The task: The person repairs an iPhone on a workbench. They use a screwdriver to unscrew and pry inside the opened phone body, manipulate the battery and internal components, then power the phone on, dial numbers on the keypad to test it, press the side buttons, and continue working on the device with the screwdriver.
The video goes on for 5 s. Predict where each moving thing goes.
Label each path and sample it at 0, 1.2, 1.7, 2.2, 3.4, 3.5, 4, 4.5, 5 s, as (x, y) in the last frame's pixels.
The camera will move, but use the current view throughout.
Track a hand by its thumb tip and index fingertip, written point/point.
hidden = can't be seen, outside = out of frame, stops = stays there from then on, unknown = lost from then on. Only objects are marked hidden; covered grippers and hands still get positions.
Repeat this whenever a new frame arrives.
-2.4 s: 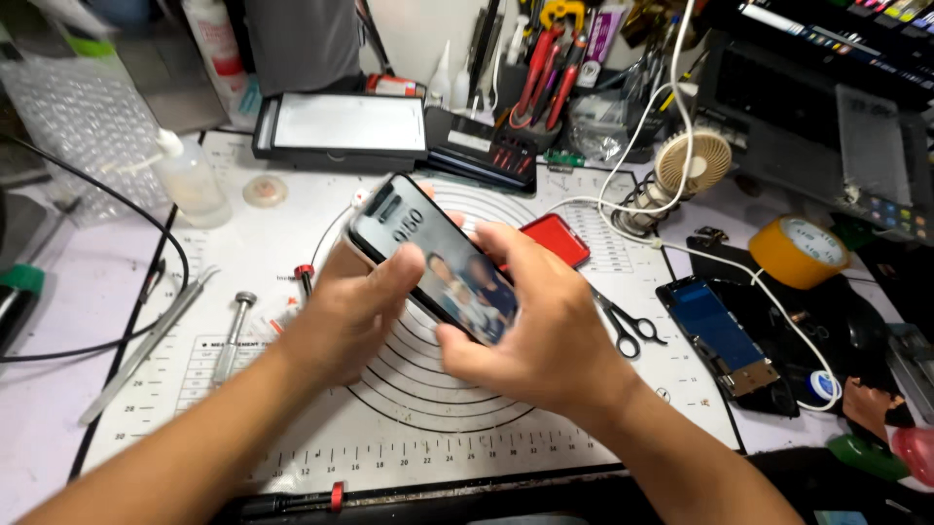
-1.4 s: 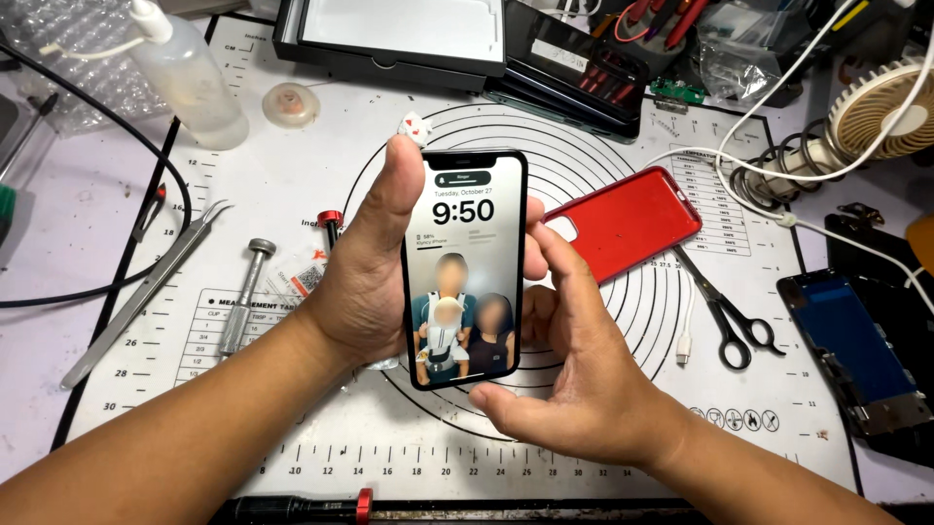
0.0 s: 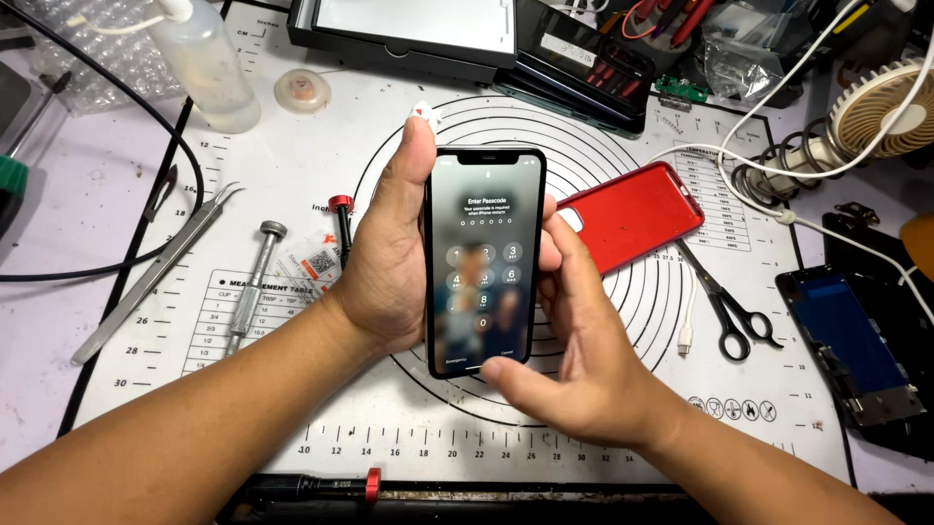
iPhone with silver frame: (483, 262) (513, 307) (519, 316) (513, 315) (511, 314) (513, 314) (518, 318) (516, 315) (510, 313)
left hand: (407, 123)/(538, 213) (461, 175)/(567, 253) (471, 186)/(569, 262) (464, 186)/(563, 263) (465, 185)/(563, 265) (467, 183)/(562, 266) (475, 190)/(566, 274) (472, 189)/(575, 271) (460, 188)/(571, 281)
right hand: (494, 371)/(540, 203) (521, 303)/(530, 229) (510, 300)/(528, 230) (531, 301)/(520, 246) (531, 318)/(522, 236) (516, 319)/(523, 244) (506, 323)/(525, 242) (496, 345)/(524, 241) (523, 340)/(518, 235)

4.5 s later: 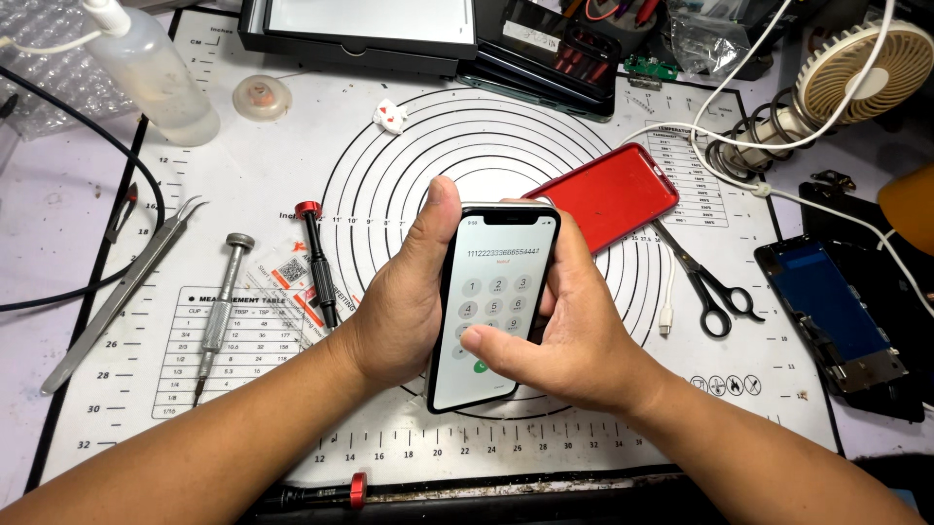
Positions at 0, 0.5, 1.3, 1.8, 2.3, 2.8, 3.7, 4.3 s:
iPhone with silver frame: (492, 308) (486, 306) (483, 306) (489, 303) (475, 290) (470, 284) (440, 243) (485, 211)
left hand: (435, 184)/(548, 259) (423, 185)/(543, 269) (424, 181)/(539, 271) (427, 184)/(543, 261) (393, 153)/(532, 226) (383, 147)/(525, 211) (321, 139)/(481, 159) (500, 277)/(451, 62)
right hand: (474, 339)/(496, 232) (502, 332)/(490, 227) (506, 347)/(488, 227) (469, 351)/(488, 225) (509, 354)/(499, 191) (508, 378)/(498, 184) (434, 398)/(508, 200) (499, 333)/(524, 196)

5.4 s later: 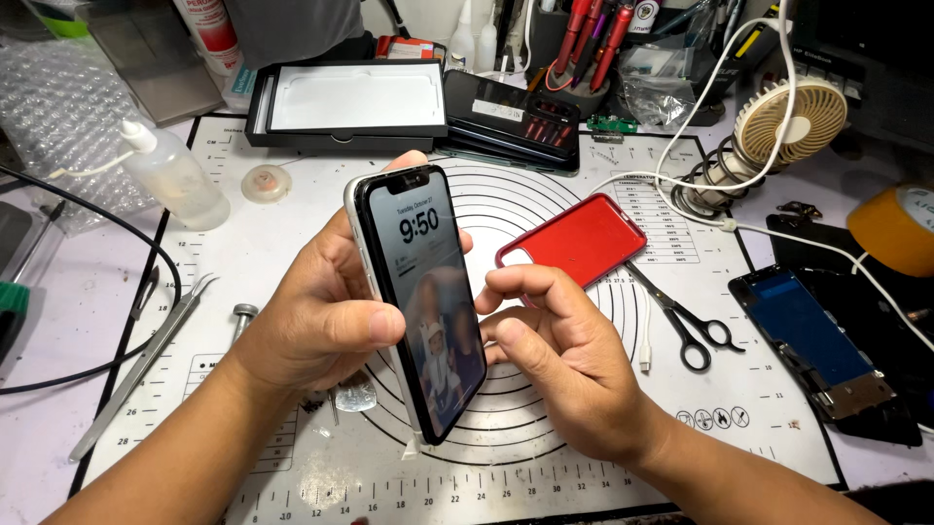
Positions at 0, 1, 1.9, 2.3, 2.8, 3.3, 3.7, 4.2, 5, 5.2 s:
iPhone with silver frame: (419, 299) (448, 313) (457, 308) (451, 285) (455, 293) (454, 294) (451, 302) (472, 320) (428, 232) (440, 229)
left hand: (408, 322)/(421, 166) (437, 345)/(448, 187) (449, 349)/(455, 188) (407, 287)/(443, 172) (454, 336)/(442, 178) (458, 343)/(443, 181) (455, 355)/(445, 190) (452, 353)/(491, 245) (391, 217)/(413, 198) (390, 214)/(410, 224)
right hand: (510, 335)/(489, 287) (457, 444)/(476, 284) (479, 420)/(480, 273) (516, 375)/(479, 256) (477, 408)/(473, 274) (471, 413)/(466, 281) (465, 427)/(471, 295) (463, 427)/(475, 276) (501, 303)/(477, 297) (542, 262)/(504, 271)

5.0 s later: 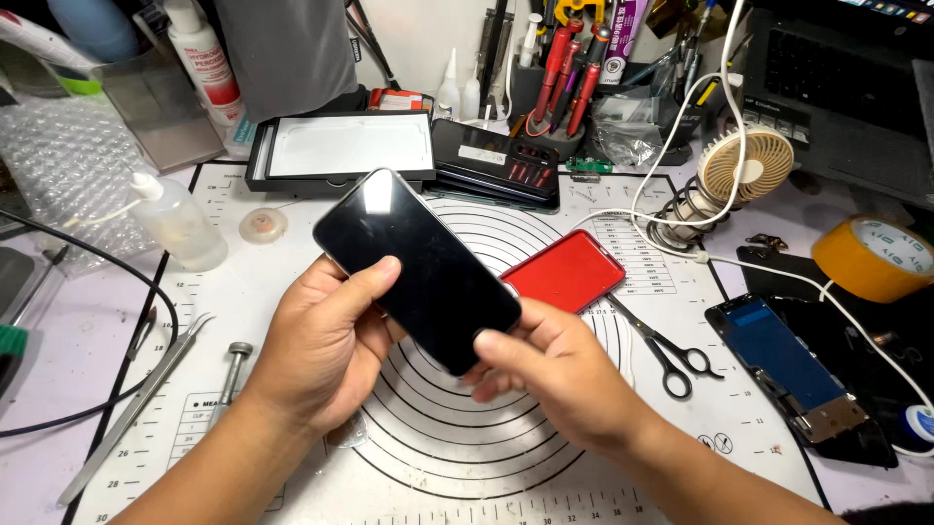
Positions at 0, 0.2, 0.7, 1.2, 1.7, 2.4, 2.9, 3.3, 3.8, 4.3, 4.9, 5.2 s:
iPhone with silver frame: (417, 271) (429, 268) (410, 252) (410, 248) (455, 268) (507, 349) (498, 352) (505, 349) (506, 347) (508, 342) (481, 375) (477, 404)
left hand: (383, 258)/(403, 240) (382, 255)/(401, 264) (363, 247)/(380, 263) (366, 247)/(392, 254) (418, 284)/(437, 270) (489, 395)/(479, 374) (502, 370)/(514, 355) (471, 332)/(511, 348) (482, 344)/(511, 338) (492, 331)/(510, 335) (452, 270)/(487, 305) (458, 278)/(499, 313)
right hand: (488, 338)/(465, 333) (526, 298)/(490, 306) (487, 397)/(464, 379) (511, 457)/(503, 447) (533, 281)/(496, 290) (519, 347)/(515, 306) (552, 322)/(512, 311) (531, 336)/(503, 323) (530, 338)/(507, 328) (526, 326)/(506, 319) (571, 295)/(533, 346) (525, 312)/(514, 371)

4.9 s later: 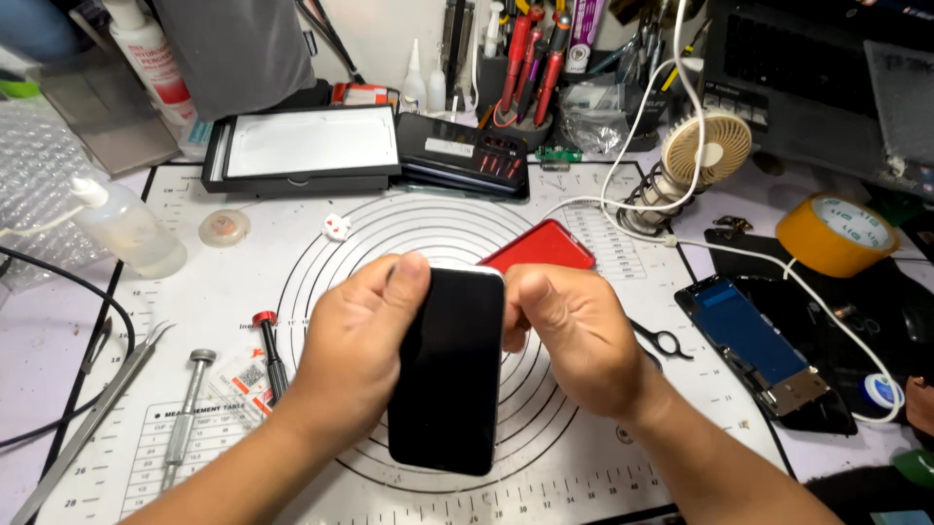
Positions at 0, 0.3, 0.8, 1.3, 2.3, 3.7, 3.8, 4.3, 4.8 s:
iPhone with silver frame: (447, 369) (447, 397) (439, 387) (421, 367) (487, 328) (461, 265) (460, 261) (466, 248) (467, 251)
left hand: (414, 264)/(453, 298) (422, 272)/(466, 305) (456, 311)/(457, 298) (436, 292)/(437, 280) (404, 340)/(414, 378) (414, 305)/(441, 338) (412, 304)/(440, 337) (447, 348)/(446, 329) (447, 363)/(442, 319)
right hand: (531, 284)/(499, 337) (490, 303)/(483, 363) (475, 304)/(478, 364) (447, 346)/(446, 398) (555, 231)/(530, 254) (495, 273)/(484, 322) (480, 289)/(470, 334) (480, 292)/(466, 331) (458, 330)/(443, 328)

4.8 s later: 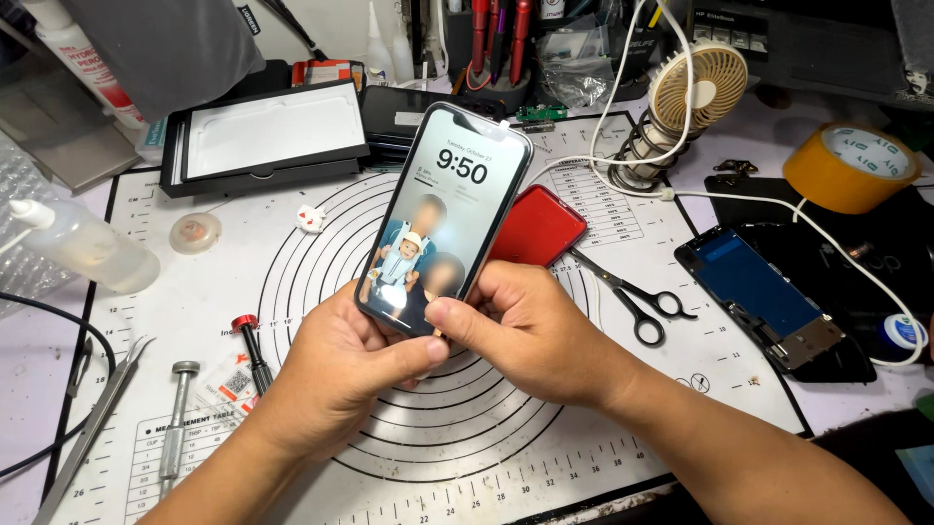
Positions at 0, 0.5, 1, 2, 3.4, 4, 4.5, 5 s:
iPhone with silver frame: (444, 227) (444, 229) (451, 243) (446, 301) (474, 324) (532, 326) (529, 367) (527, 393)
silver precision screwdriver: (172, 439) (172, 439) (172, 439) (172, 439) (172, 439) (178, 460) (228, 311) (167, 287)
left hand: (433, 346)/(427, 301) (428, 350)/(426, 296) (432, 353)/(427, 306) (387, 306)/(390, 278) (405, 315)/(411, 264) (205, 400)/(177, 378) (236, 332)/(236, 264) (188, 261)/(178, 214)
right hand: (441, 312)/(428, 311) (443, 313)/(435, 328) (478, 258)/(467, 309) (470, 347)/(452, 310) (494, 302)/(484, 273) (553, 302)/(542, 278) (541, 367)/(530, 344) (530, 425)/(517, 364)

